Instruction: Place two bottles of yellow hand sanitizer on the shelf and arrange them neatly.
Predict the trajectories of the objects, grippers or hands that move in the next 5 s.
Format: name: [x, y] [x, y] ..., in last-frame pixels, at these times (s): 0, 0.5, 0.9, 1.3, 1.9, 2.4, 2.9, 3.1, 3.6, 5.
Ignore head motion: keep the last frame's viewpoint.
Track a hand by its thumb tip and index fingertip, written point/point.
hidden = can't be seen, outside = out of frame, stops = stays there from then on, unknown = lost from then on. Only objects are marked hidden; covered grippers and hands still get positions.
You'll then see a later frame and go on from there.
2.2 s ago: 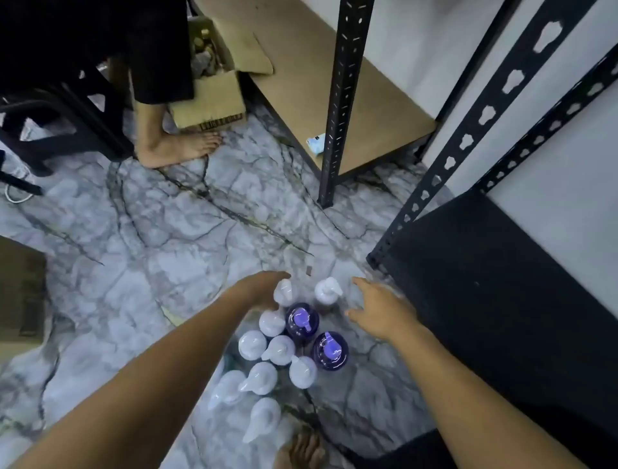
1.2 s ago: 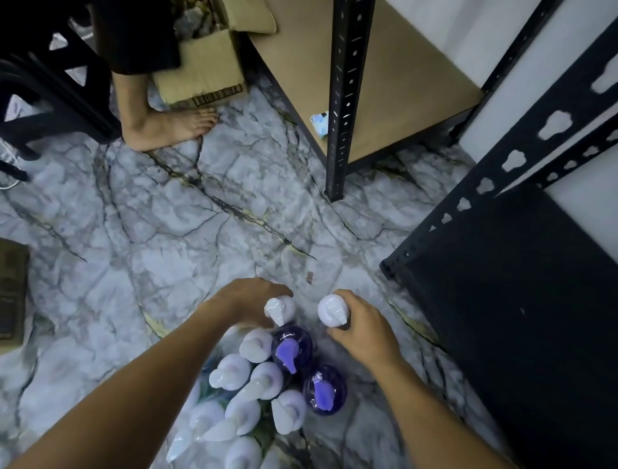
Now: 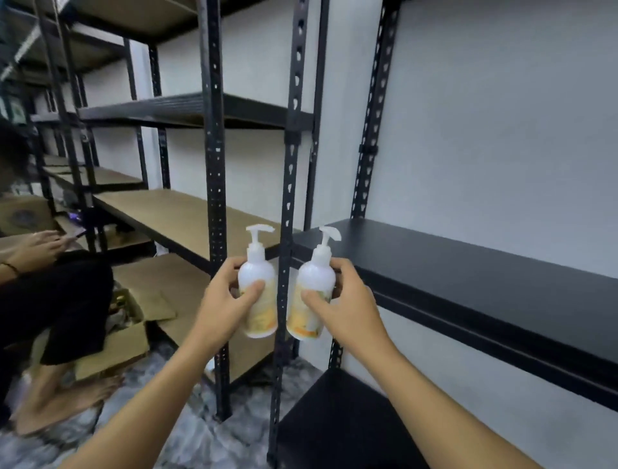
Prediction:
yellow-label white pump bottle: [258, 293] [342, 190] [373, 177] [379, 184] [372, 197] stops
yellow-label white pump bottle: [312, 295] [404, 193] [428, 175] [423, 181] [410, 188] [401, 199] [396, 200] [393, 203] stops
left hand: [263, 284]/[258, 266] [345, 173]/[340, 159] [379, 163]/[374, 152] [385, 175]/[378, 165] [380, 188]/[372, 181] [374, 205]/[364, 181] [366, 208]/[365, 183] [370, 207]/[367, 183] [376, 212]/[367, 188] [376, 213]/[368, 188]
right hand: [304, 295]/[319, 265] [398, 185]/[412, 162] [422, 167]/[437, 152] [418, 174]/[430, 162] [406, 182]/[417, 171] [395, 191]/[408, 182] [391, 194]/[402, 185] [387, 197]/[399, 188] [392, 214]/[411, 195] [389, 214]/[406, 192]

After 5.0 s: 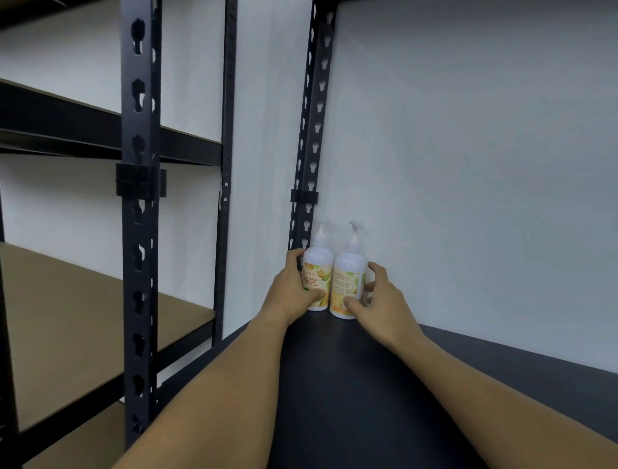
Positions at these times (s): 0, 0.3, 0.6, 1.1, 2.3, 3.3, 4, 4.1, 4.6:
left hand: [323, 295]/[309, 254] [315, 296]/[298, 256] [312, 304]/[286, 282] [315, 311]/[284, 291] [315, 297]/[299, 270] [310, 292]/[294, 277] [260, 405]/[253, 359] outside/[186, 415] outside
right hand: [345, 298]/[365, 260] [347, 296]/[361, 252] [336, 293]/[364, 255] [331, 303]/[362, 254] [331, 305]/[358, 253] [351, 302]/[380, 275] [333, 435]/[361, 389] outside/[290, 435] unknown

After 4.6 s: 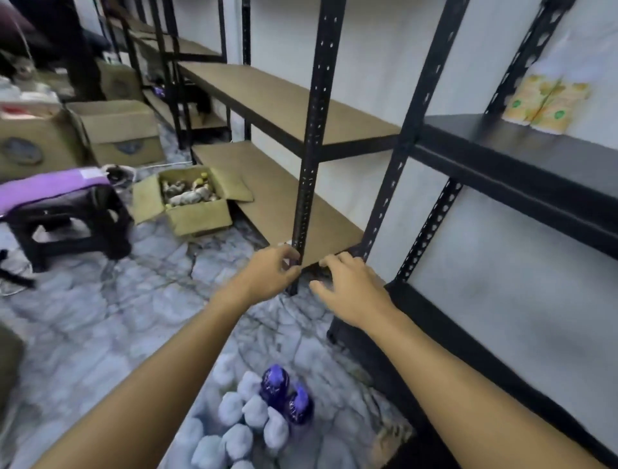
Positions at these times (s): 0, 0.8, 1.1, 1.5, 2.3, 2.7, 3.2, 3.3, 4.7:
yellow-label white pump bottle: [227, 370] [227, 370] [227, 370] [223, 370] [224, 369] [222, 357] [244, 282] [251, 260] [603, 20]
yellow-label white pump bottle: [250, 386] [250, 386] [250, 386] [247, 386] [243, 385] [250, 349] [281, 268] [296, 246] outside
left hand: [298, 266]/[297, 258] [217, 379]/[216, 351] [223, 383]/[223, 353] [228, 379]/[227, 362] [224, 382]/[226, 367] [226, 367]/[224, 352] [246, 292]/[238, 281] [256, 267]/[249, 255] outside
right hand: [310, 278]/[321, 264] [268, 361]/[256, 353] [267, 378]/[247, 368] [259, 386]/[241, 376] [246, 380]/[238, 378] [251, 357]/[243, 344] [284, 273]/[287, 261] [302, 248]/[303, 234] outside

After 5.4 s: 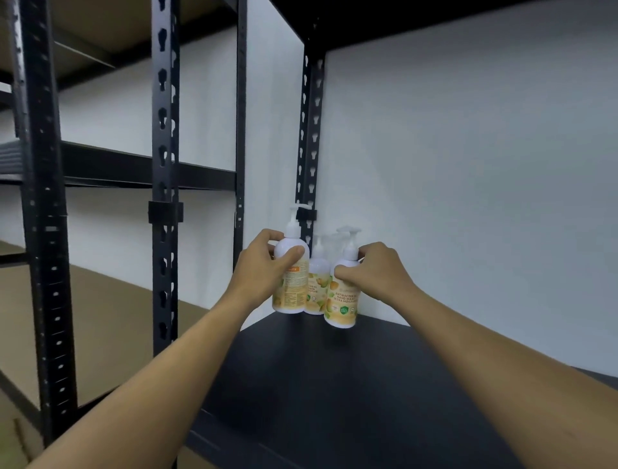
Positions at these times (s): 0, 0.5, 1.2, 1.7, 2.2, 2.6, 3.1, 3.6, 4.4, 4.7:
yellow-label white pump bottle: [291, 272] [293, 272] [303, 279] [305, 291] stops
yellow-label white pump bottle: [344, 290] [333, 297] stops
left hand: [299, 244]/[286, 234] [300, 245]/[288, 234] [312, 253]/[297, 245] [314, 268]/[298, 259] [308, 304]/[296, 269] [308, 310]/[293, 271] stops
right hand: [340, 271]/[352, 277] [329, 278]/[341, 283] [351, 325]/[367, 314] [348, 339]/[362, 326] [351, 342]/[362, 331] [351, 343]/[361, 333] stops

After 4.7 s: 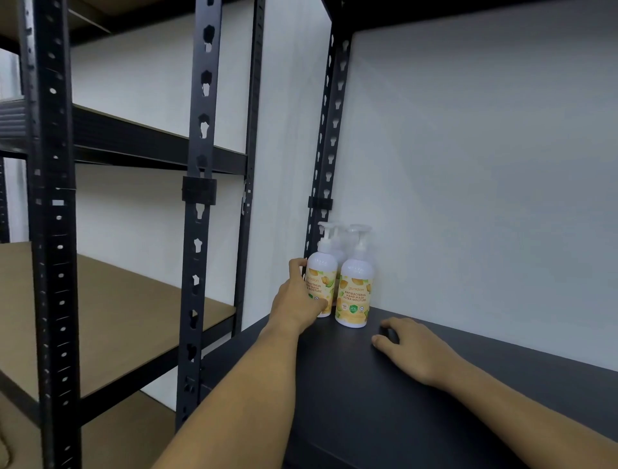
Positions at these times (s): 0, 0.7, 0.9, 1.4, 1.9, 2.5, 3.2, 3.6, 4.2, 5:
left hand: [324, 303]/[309, 264] [324, 305]/[310, 265] [327, 307]/[308, 263] [325, 335]/[296, 311] [323, 336]/[294, 313] [323, 336]/[294, 314] [322, 335]/[295, 315] [322, 336]/[296, 315] [322, 335]/[297, 318] [274, 413]/[264, 371]
right hand: [372, 334]/[378, 329] [372, 334]/[379, 329] [372, 333]/[379, 319] [346, 292]/[368, 252] [346, 305]/[366, 261] [341, 303]/[363, 262] [333, 303]/[361, 263] [340, 304]/[361, 263] [338, 308]/[372, 259] [331, 438]/[347, 396]

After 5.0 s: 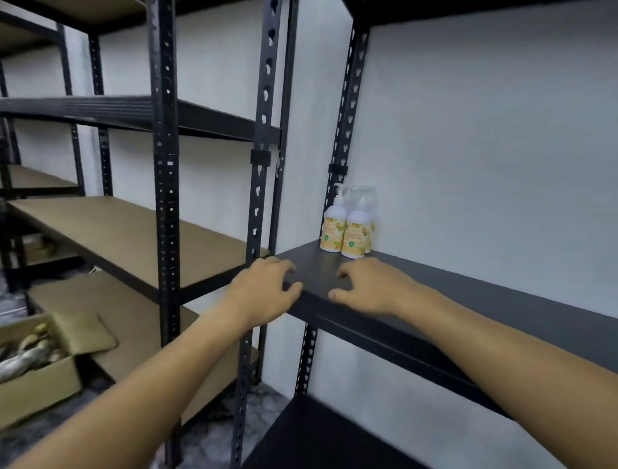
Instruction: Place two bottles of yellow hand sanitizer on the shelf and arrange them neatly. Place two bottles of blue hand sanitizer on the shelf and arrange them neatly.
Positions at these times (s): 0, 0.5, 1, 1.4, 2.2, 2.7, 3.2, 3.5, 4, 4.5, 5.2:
blue-label white pump bottle: hidden outside outside outside outside outside outside outside outside [166, 393] [420, 216]
blue-label white pump bottle: hidden outside outside outside outside outside outside outside outside [261, 352] [489, 226]
left hand: [302, 279]/[296, 265] outside/[119, 459] outside outside outside outside outside outside outside [170, 367]/[142, 359] [437, 188]/[413, 182]
right hand: [331, 292]/[343, 281] outside/[194, 436] outside outside outside outside outside outside outside [250, 348]/[265, 325] [485, 210]/[493, 194]

